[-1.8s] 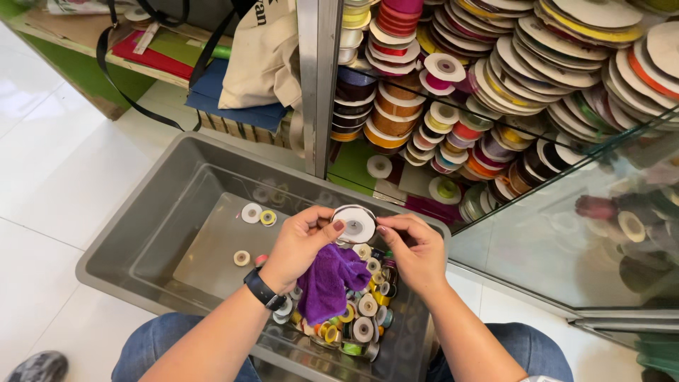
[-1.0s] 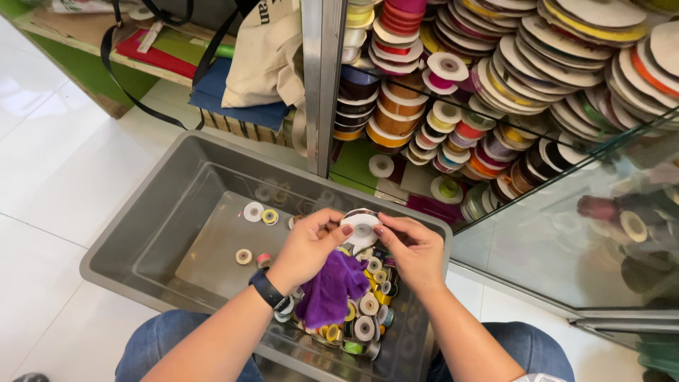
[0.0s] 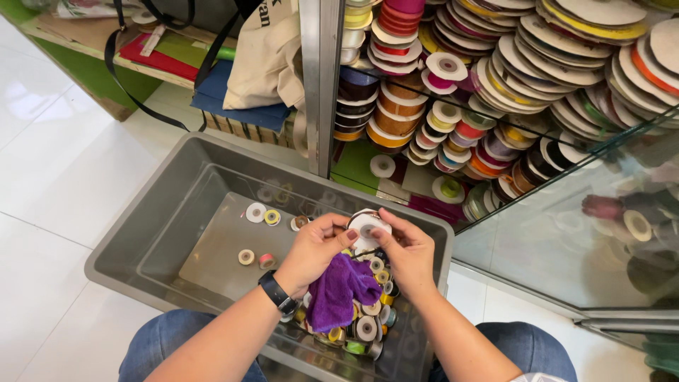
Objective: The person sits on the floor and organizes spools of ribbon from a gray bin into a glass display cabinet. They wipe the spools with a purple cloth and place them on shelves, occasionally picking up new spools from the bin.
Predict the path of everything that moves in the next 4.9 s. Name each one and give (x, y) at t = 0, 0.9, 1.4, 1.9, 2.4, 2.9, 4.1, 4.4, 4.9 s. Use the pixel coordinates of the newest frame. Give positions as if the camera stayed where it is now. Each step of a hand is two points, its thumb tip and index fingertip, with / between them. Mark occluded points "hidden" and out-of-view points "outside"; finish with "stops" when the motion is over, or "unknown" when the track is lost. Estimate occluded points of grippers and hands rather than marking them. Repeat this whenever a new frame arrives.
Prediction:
purple cloth: (342, 291) (340, 291) (333, 287) (340, 292) (332, 282) (328, 285) (336, 295) (327, 275) (320, 274)
white spool of dark brown ribbon: (367, 230) (369, 232) (366, 224) (371, 226) (363, 228) (361, 233) (384, 214) (375, 218) (366, 225)
left hand: (356, 230)/(357, 224) (357, 228)/(358, 225) (358, 233)/(350, 224) (359, 228)/(360, 230) (352, 229)/(349, 221) (358, 238)/(353, 222) (365, 247)/(369, 240) (351, 232)/(355, 230) (346, 228)/(347, 225)
right hand: (374, 231)/(384, 210) (381, 227)/(385, 208) (371, 234)/(378, 202) (381, 229)/(386, 200) (375, 231)/(379, 204) (371, 235)/(375, 207) (398, 217)/(397, 202) (390, 219)/(386, 204) (380, 221)/(376, 207)

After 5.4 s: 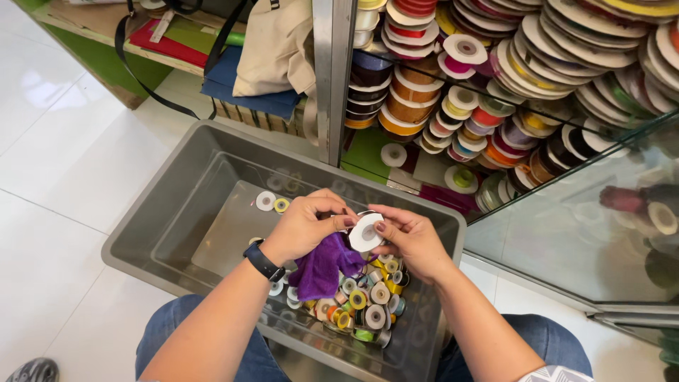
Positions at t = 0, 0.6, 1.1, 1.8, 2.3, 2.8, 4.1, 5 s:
purple cloth: (325, 265) (319, 272) (326, 264) (344, 267) (313, 215) (364, 208) (359, 138) (303, 240)
white spool of dark brown ribbon: (367, 232) (361, 243) (365, 225) (398, 212) (391, 233) (454, 170) (464, 66) (458, 66)
white spool of magenta ribbon: (464, 53) (464, 53) (464, 53) (464, 53) (464, 53) (464, 53) (421, 61) (463, 45)
left hand: (357, 220)/(354, 217) (364, 239)/(360, 227) (362, 229)/(353, 210) (379, 239)/(386, 210) (372, 238)/(383, 230) (395, 143)/(413, 127) (419, 60)/(407, 69) (336, 180)/(340, 169)
right hand: (375, 223)/(371, 207) (366, 239)/(363, 208) (377, 222)/(368, 209) (409, 211)/(409, 193) (400, 228)/(396, 211) (466, 176)/(469, 160) (475, 88)/(489, 77) (471, 102)/(481, 87)

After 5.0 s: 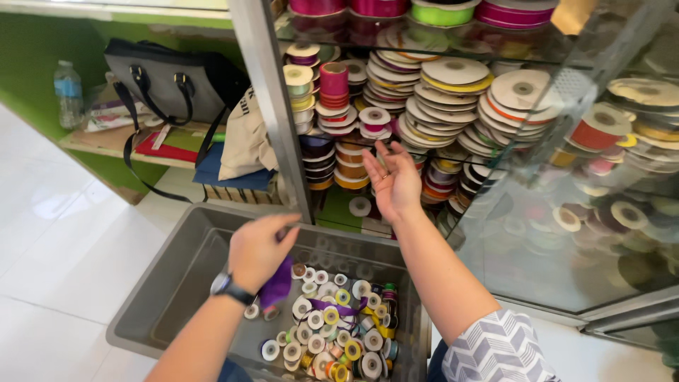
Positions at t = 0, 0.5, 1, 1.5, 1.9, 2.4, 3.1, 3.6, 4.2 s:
purple cloth: (277, 282) (286, 304) (344, 302) (285, 257) (212, 239) (278, 264) (268, 266) (291, 252) (293, 248)
flat white ribbon spool: hidden hidden hidden hidden hidden hidden (317, 280) (318, 247) hidden
left hand: (298, 230)/(300, 221) (295, 259)/(295, 247) (345, 274)/(335, 258) (290, 251)/(276, 247) (207, 230)/(192, 221) (287, 271)/(276, 255) (260, 281)/(267, 253) (277, 260)/(281, 230) (284, 261)/(285, 235)
right hand: (386, 159)/(393, 147) (363, 247)/(364, 233) (347, 282)/(344, 281) (377, 265)/(386, 257) (358, 285)/(356, 269) (330, 294)/(328, 287) (324, 279)/(328, 288) (333, 254)/(334, 250) (387, 96)/(379, 92)

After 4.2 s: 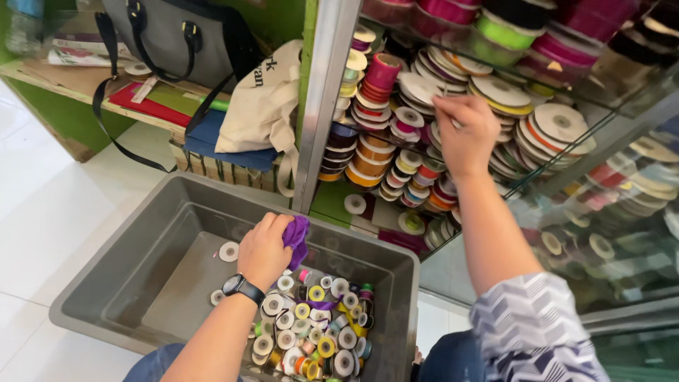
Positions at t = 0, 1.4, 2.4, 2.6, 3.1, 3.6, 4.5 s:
purple cloth: (296, 238) (301, 246) (301, 247) (299, 247) (298, 247) (296, 248) (301, 272)
left hand: (285, 250)/(290, 223) (287, 250)/(296, 233) (287, 249)/(296, 232) (285, 249)/(295, 232) (285, 246)/(294, 232) (285, 247)/(290, 234) (288, 288)/(295, 265)
right hand: (436, 102)/(433, 97) (411, 63)/(404, 54) (380, 96)/(381, 69) (361, 97)/(385, 76) (363, 96)/(381, 49) unknown

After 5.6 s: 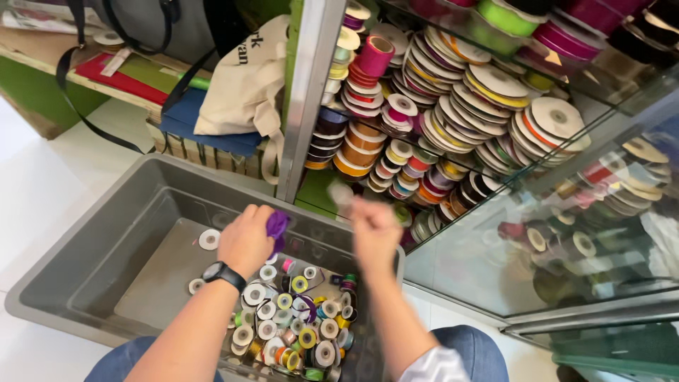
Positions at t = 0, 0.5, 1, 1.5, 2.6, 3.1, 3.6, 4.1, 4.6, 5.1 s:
purple cloth: (277, 228) (288, 236) (287, 238) (288, 234) (292, 233) (333, 258) (309, 245) (307, 244) (305, 243) (302, 235)
thin white ribbon spool: (342, 195) (415, 32) (386, 34) hidden hidden hidden (390, 31) stops
small white spool of pink ribbon: hidden hidden hidden hidden (325, 242) (337, 236) (418, 114) (411, 94) (411, 98) hidden
left hand: (267, 239)/(270, 218) (274, 239)/(280, 225) (274, 240)/(280, 227) (281, 234)/(282, 224) (283, 243)/(290, 219) (322, 263)/(329, 240) (300, 251)/(305, 229) (298, 253)/(303, 230) (297, 249)/(302, 230) (293, 240)/(297, 224)
right hand: (349, 210)/(349, 210) (427, 49)/(423, 45) (408, 52)/(393, 40) (372, 202)/(370, 190) (341, 248)/(338, 245) (344, 254)/(342, 249) (428, 132)/(424, 137) (430, 94)/(430, 99) (427, 107)/(428, 110) (349, 233)/(347, 232)

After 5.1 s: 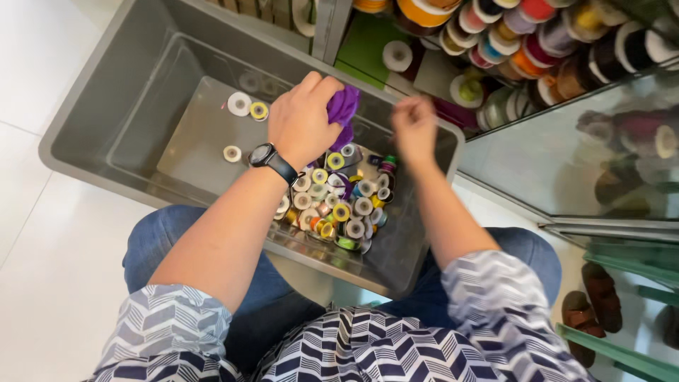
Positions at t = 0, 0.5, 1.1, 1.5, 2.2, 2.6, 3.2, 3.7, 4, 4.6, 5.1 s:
purple cloth: (343, 110) (339, 116) (351, 134) (361, 131) (347, 116) (345, 119) (345, 118) (319, 172) (331, 176) (315, 192) (313, 190)
small white spool of orange ribbon: hidden hidden (364, 126) (379, 129) outside outside outside outside outside hidden hidden
left hand: (332, 117)/(337, 95) (330, 127)/(335, 97) (340, 139)/(350, 111) (350, 137)/(361, 107) (335, 127)/(342, 98) (335, 125)/(341, 97) (336, 126)/(341, 98) (321, 161)/(326, 145) (329, 174)/(341, 156) (323, 184)/(332, 169) (321, 184)/(330, 166)
right hand: (401, 112)/(399, 110) (359, 206)/(355, 207) (364, 130)/(375, 127) (375, 128)/(399, 132) outside outside outside (403, 183)/(393, 160) (374, 203)/(367, 180) (383, 173)/(380, 173) (392, 167)/(386, 108)

